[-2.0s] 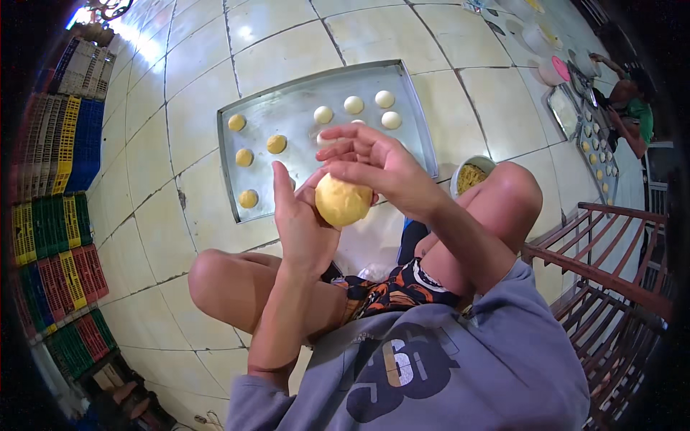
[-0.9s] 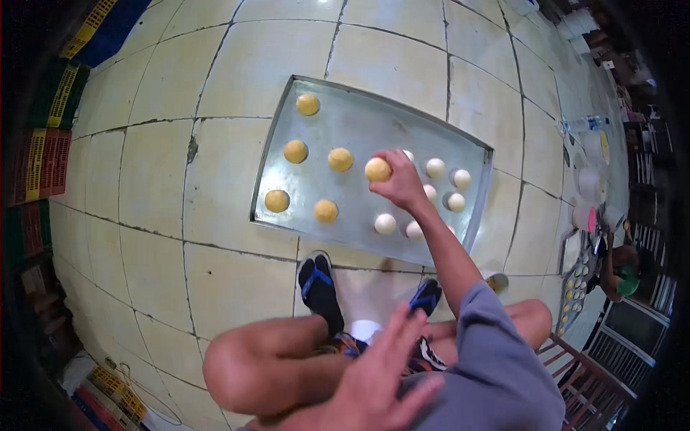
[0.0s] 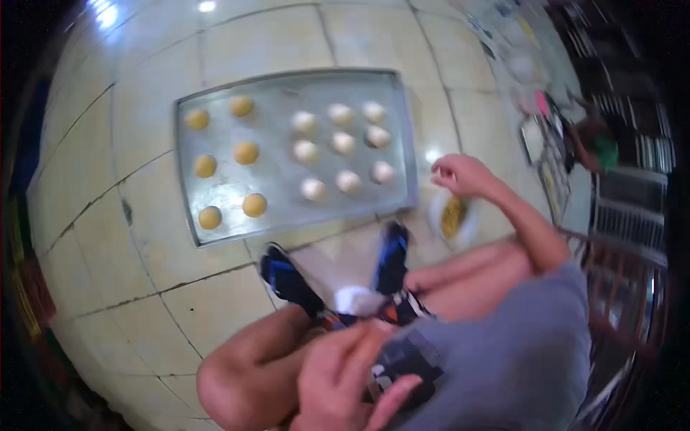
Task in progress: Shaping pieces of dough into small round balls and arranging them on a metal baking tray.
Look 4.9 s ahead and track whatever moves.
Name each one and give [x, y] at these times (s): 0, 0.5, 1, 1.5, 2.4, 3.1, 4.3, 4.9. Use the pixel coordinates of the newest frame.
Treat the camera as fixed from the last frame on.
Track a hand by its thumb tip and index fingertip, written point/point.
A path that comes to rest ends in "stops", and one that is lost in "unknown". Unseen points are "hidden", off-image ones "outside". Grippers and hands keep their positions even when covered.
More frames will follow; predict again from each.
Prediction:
round dough ball: [312, 190] [312, 190] [312, 190] [312, 190] [312, 190] [312, 190] [298, 199] [339, 232]
small piece of yellow dough: hidden hidden hidden hidden hidden [359, 234] [341, 303] [385, 260]
left hand: [414, 375]/[396, 326] [405, 391]/[407, 341] [418, 360]/[407, 310] [409, 352]/[401, 307] [312, 175]/[348, 150] [317, 183]/[348, 155] [306, 207]/[293, 189] [325, 222]/[340, 209]
right hand: [438, 182]/[438, 174] [427, 221]/[430, 212] [405, 211]/[408, 206] [447, 216]/[445, 213] [365, 287]/[348, 254] [357, 289]/[343, 255] [337, 308]/[333, 296] [377, 273]/[379, 246]

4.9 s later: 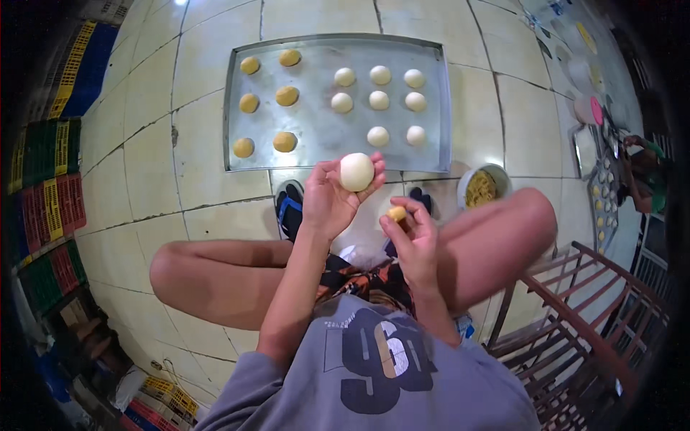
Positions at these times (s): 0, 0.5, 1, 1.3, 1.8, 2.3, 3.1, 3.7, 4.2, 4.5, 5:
round dough ball: [356, 172] [364, 195] [362, 204] [370, 228] [367, 239] [364, 236] [354, 233] [344, 222] [335, 203] [351, 214] [340, 211]
small piece of yellow dough: [397, 213] [378, 197] [367, 212] [376, 244] [372, 248] [366, 245] [356, 236] [345, 225] [336, 204] [350, 217] [341, 213]
left hand: [344, 159]/[363, 153] [339, 183]/[362, 164] [373, 210]/[360, 171] [384, 263]/[389, 209] [375, 276]/[383, 221] [374, 273]/[380, 215] [326, 196]/[366, 203] [318, 197]/[348, 191] [307, 190]/[329, 172] [329, 189]/[343, 177] [321, 192]/[335, 182]
right hand: [385, 223]/[395, 199] [379, 217]/[386, 187] [387, 219]/[401, 178] [369, 232]/[364, 195] [368, 211]/[363, 178] [367, 232]/[359, 202] [368, 212]/[361, 190] [364, 211]/[352, 190] [377, 204]/[382, 177] [360, 214]/[371, 176] [367, 200]/[377, 173]

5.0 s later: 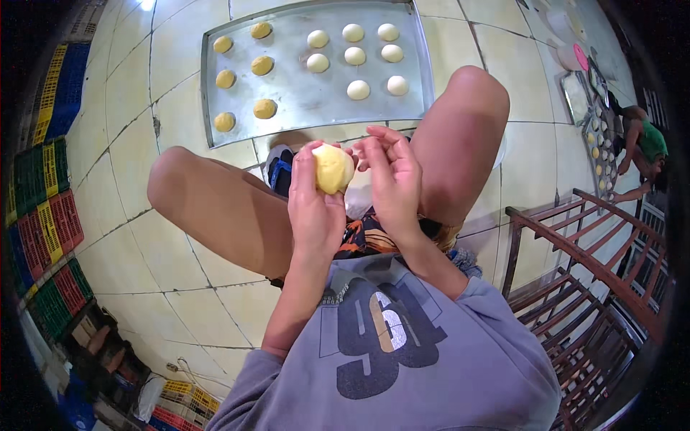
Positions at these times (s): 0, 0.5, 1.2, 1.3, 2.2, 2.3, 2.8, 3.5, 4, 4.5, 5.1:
round dough ball: [331, 169] [344, 181] [340, 177] [338, 178] [344, 175] [342, 175] [345, 170] [345, 182] [342, 178] [344, 172] [336, 162]
small piece of yellow dough: [332, 171] [342, 187] [340, 178] [337, 179] [344, 176] [342, 176] [345, 171] [345, 182] [342, 179] [344, 172] [336, 162]
left hand: [309, 152]/[322, 141] [320, 156]/[336, 150] [311, 154]/[338, 154] [311, 154]/[337, 153] [316, 157]/[338, 149] [314, 158]/[337, 149] [311, 161]/[339, 149] [299, 144]/[354, 157] [299, 143]/[351, 152] [302, 148]/[350, 151] [301, 158]/[339, 160]
right hand: [357, 154]/[364, 128] [345, 167]/[340, 146] [350, 159]/[349, 139] [359, 151]/[361, 133] [352, 159]/[359, 131] [356, 154]/[365, 126] [365, 153]/[374, 125] [354, 141]/[352, 125] [355, 155]/[349, 144] [366, 144]/[358, 137] [368, 156]/[358, 151]

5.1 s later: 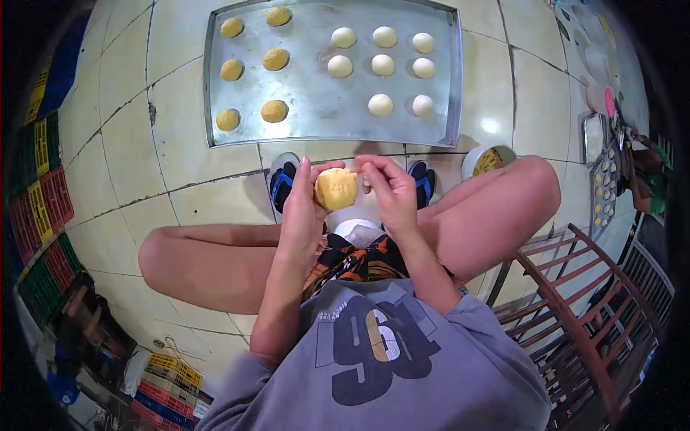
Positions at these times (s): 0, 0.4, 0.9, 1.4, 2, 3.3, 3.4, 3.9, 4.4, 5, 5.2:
round dough ball: [336, 189] [329, 142] [336, 124] [327, 127] [369, 126] stops
small piece of yellow dough: [336, 189] [329, 142] [336, 124] [329, 127] [369, 126] stops
small piece of yellow dough: hidden hidden hidden hidden hidden hidden hidden [471, 152] [324, 131] hidden hidden
left hand: [301, 161]/[340, 165] [303, 135]/[331, 139] [309, 123]/[328, 127] [335, 144]/[333, 119] [282, 145]/[272, 124] [288, 167]/[283, 152] [293, 170]/[289, 156] [314, 111]/[318, 103] [317, 84]/[368, 76] [291, 91]/[338, 71] [274, 76]/[315, 53]
right hand: [371, 167]/[361, 159] [362, 146]/[348, 148] [367, 129]/[359, 126] [404, 150]/[400, 138] [464, 173]/[468, 167] [429, 154]/[428, 151] [432, 153]/[429, 149] [469, 160]/[475, 150] [327, 153]/[326, 121] [315, 165]/[312, 128] [315, 180]/[309, 141]

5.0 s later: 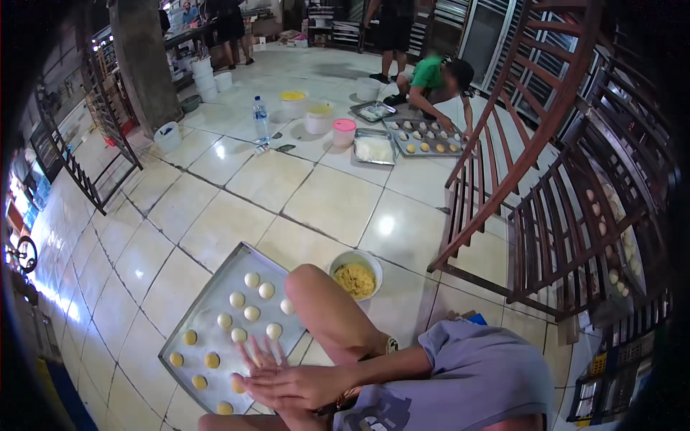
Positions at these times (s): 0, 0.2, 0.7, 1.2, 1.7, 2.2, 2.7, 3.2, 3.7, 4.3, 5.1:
round dough ball: [239, 335] [239, 335] [239, 335] [239, 335] [239, 335] [239, 335] [239, 335] [239, 335] [239, 335] [239, 335] [256, 342]
small piece of yellow dough: hidden hidden hidden [261, 382] [251, 367] [304, 334] [352, 302] [368, 303] [382, 303] [285, 205] [265, 251]
left hand: [232, 377]/[237, 345] [218, 377]/[220, 347] [216, 383]/[215, 351] [213, 382]/[213, 349] [197, 380]/[203, 344] [207, 355]/[212, 339] [308, 272]/[305, 238] [361, 278]/[357, 281] [369, 252]/[368, 247] [277, 343]/[267, 344] [266, 345]/[250, 345]
right hand: [281, 397]/[256, 383] [290, 403]/[262, 390] [296, 401]/[267, 386] [294, 403]/[267, 388] [273, 394]/[250, 378] [240, 354]/[235, 352] [355, 296]/[347, 296] [380, 309]/[372, 311] [381, 304]/[377, 301] [284, 204]/[272, 200] [265, 260]/[256, 255]

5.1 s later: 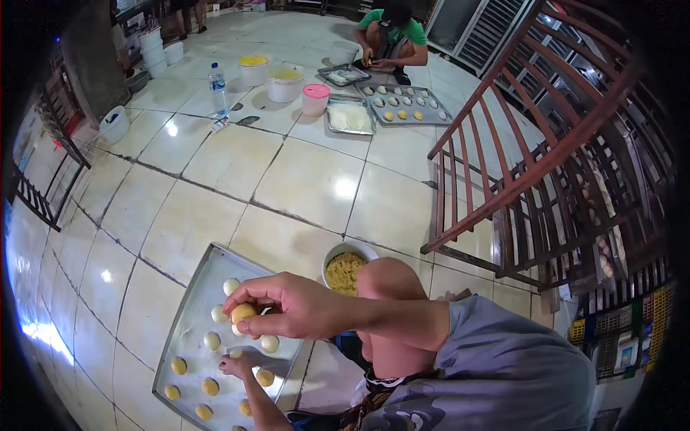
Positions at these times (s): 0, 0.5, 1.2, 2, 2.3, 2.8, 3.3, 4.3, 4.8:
round dough ball: [235, 356] [229, 359] [213, 391] outside outside outside outside outside outside
small piece of yellow dough: [244, 315] [187, 317] [185, 347] [216, 355] [233, 364] [249, 369] [274, 375] [262, 375] [257, 381]
left hand: [242, 350]/[227, 352] [233, 347]/[220, 342] [175, 383]/[191, 364] [192, 383]/[203, 347] [205, 373]/[210, 347] [258, 364]/[226, 343] [296, 378]/[259, 354] [294, 379]/[252, 353] [237, 383]/[238, 353]
right hand: [248, 329]/[233, 318] [189, 332]/[180, 318] [194, 358]/[178, 340] [236, 357]/[217, 348] [241, 363]/[225, 362] [235, 350]/[205, 325] [257, 378]/[221, 367] [246, 373]/[220, 368] [238, 373]/[225, 370]

